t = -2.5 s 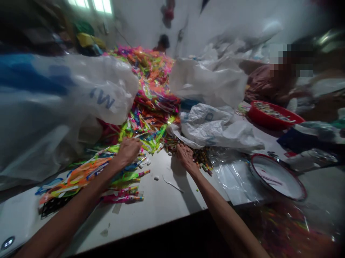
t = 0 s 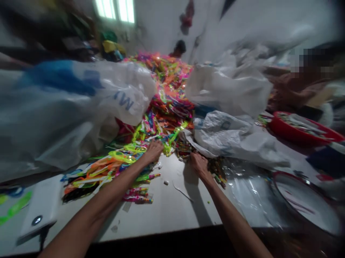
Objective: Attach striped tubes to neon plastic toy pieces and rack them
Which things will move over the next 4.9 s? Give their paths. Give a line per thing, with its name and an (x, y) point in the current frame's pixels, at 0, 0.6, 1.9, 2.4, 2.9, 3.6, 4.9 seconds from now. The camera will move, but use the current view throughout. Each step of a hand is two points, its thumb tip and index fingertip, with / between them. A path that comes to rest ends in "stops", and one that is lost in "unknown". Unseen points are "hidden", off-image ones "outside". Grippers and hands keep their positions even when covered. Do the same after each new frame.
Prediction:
left hand: (159, 150)/(163, 151) (176, 172)/(175, 173) (167, 195)/(167, 199) (146, 153)/(147, 148) unknown

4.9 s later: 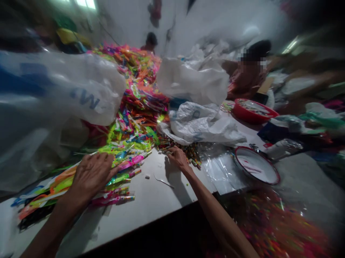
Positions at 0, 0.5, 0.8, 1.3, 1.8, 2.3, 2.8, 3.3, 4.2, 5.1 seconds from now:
black perforated rack: (33, 218) (33, 218) (33, 218) (33, 218) (33, 218) (33, 218) (33, 218) (33, 218) (33, 218) (58, 189)
neon green plastic toy piece: hidden hidden (151, 140) (144, 190) (143, 201) (141, 212) (141, 212) (144, 216) (124, 166) (103, 176)
small striped tube: hidden hidden hidden (163, 164) (162, 186) (162, 185) (160, 186) (155, 200) hidden hidden
left hand: (120, 164)/(116, 160) (144, 146)/(149, 143) (154, 141)/(154, 140) (158, 171)/(154, 174) (161, 187)/(159, 191) (164, 192)/(164, 193) (164, 194)/(164, 195) (156, 203)/(153, 212) (113, 188)/(108, 164) (69, 196)/(71, 184)
right hand: (169, 155)/(167, 153) (167, 149)/(165, 147) (170, 148)/(168, 147) (163, 164)/(161, 162) (162, 190)/(159, 187) (163, 175)/(167, 172) (163, 180)/(166, 175) (158, 200)/(159, 197) (126, 173)/(129, 171) (116, 192)/(115, 192)

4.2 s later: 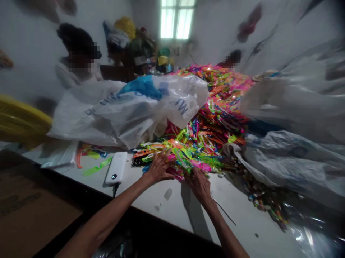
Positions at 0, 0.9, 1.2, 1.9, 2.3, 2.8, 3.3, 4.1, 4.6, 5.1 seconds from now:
black perforated rack: (140, 162) (146, 160) (148, 152) (179, 194) (182, 189) (187, 179) (178, 189) (184, 194) (179, 194) (179, 194)
neon green plastic toy piece: (187, 168) (174, 167) (175, 156) (195, 172) (206, 173) (228, 169) (183, 165) (164, 167) (158, 172) (160, 172)
left hand: (175, 180)/(176, 159) (148, 168)/(150, 160) (139, 154)/(142, 156) (162, 191)/(167, 185) (168, 179)/(168, 173) (175, 186)/(179, 184) (169, 208)/(173, 205) (170, 175)/(169, 176) (166, 179)/(165, 179) unknown
right hand: (188, 175)/(190, 174) (179, 186)/(178, 185) (176, 164)/(175, 162) (196, 192)/(198, 193) (194, 193)/(193, 192) (205, 177)/(205, 177) (172, 177)/(171, 177) (189, 181)/(186, 172) (225, 174)/(222, 174) (168, 181)/(170, 180)

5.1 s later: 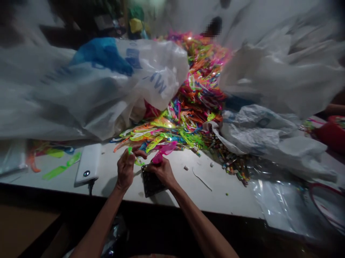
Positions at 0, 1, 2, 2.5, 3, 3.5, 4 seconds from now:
neon green plastic toy piece: (134, 162) (134, 166) (135, 162) (122, 160) (137, 160) stops
neon pink plastic toy piece: (164, 151) (140, 172) (145, 168) (130, 163) (134, 165) stops
neon yellow plastic toy piece: hidden (188, 140) (164, 168) (137, 175) (144, 172) stops
right hand: (149, 167)/(152, 165) (198, 149)/(195, 148) (157, 180)/(156, 183) (189, 152)/(186, 148) (206, 154)/(204, 152) (188, 142)/(186, 139) (193, 142)/(191, 140)

